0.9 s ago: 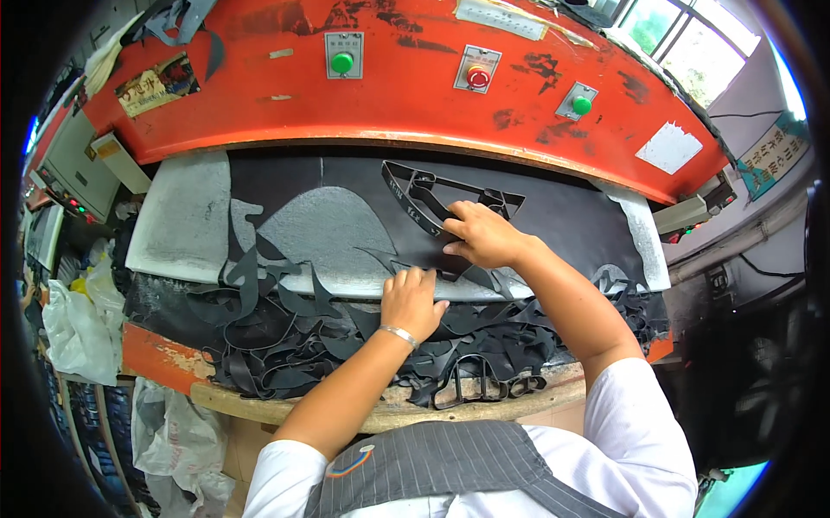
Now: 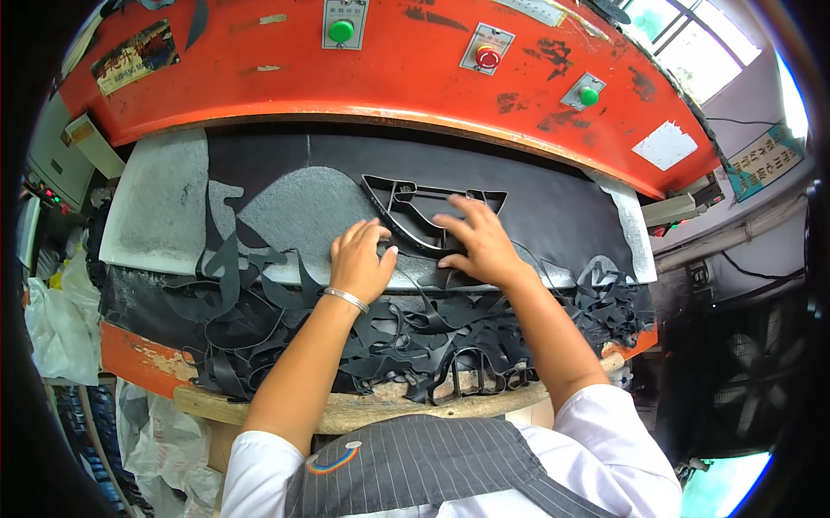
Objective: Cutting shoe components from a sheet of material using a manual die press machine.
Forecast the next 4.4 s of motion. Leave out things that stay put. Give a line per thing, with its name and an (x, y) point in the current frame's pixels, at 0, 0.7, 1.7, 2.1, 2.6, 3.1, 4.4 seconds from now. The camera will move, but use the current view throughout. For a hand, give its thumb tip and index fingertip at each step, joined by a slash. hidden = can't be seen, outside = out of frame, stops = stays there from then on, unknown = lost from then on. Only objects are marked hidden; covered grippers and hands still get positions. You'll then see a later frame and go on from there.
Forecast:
curved metal cutting die: (428, 212) (440, 214) hidden hidden hidden (463, 314) (494, 297)
sliding press table with wooden handle: (383, 317) (383, 317) (383, 317) (382, 352) (393, 363) (417, 443) (417, 443)
left hand: (393, 253)/(386, 239) (390, 249)/(391, 237) (347, 107)/(335, 124) (415, 385)/(398, 372) (430, 417)/(400, 413) (449, 382)/(438, 355) (407, 325)/(402, 317)
right hand: (446, 260)/(441, 220) (466, 261)/(487, 238) (606, 118)/(627, 118) (550, 366)/(557, 336) (556, 408)/(551, 374) (415, 323)/(391, 320) (536, 278)/(536, 279)

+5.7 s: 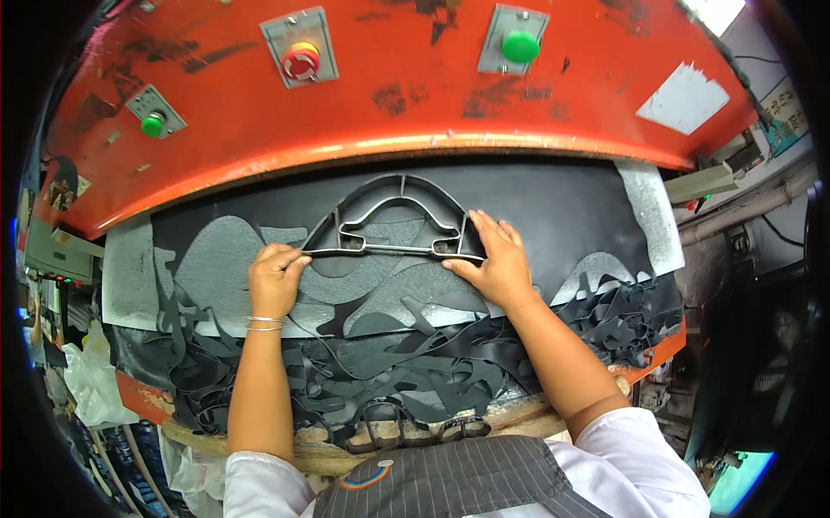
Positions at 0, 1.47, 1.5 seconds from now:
left hand: (305, 259)/(300, 254) (195, 408)/(198, 405) (234, 420)/(231, 416)
right hand: (448, 264)/(473, 212) (556, 376)/(567, 358) (540, 383)/(552, 367)

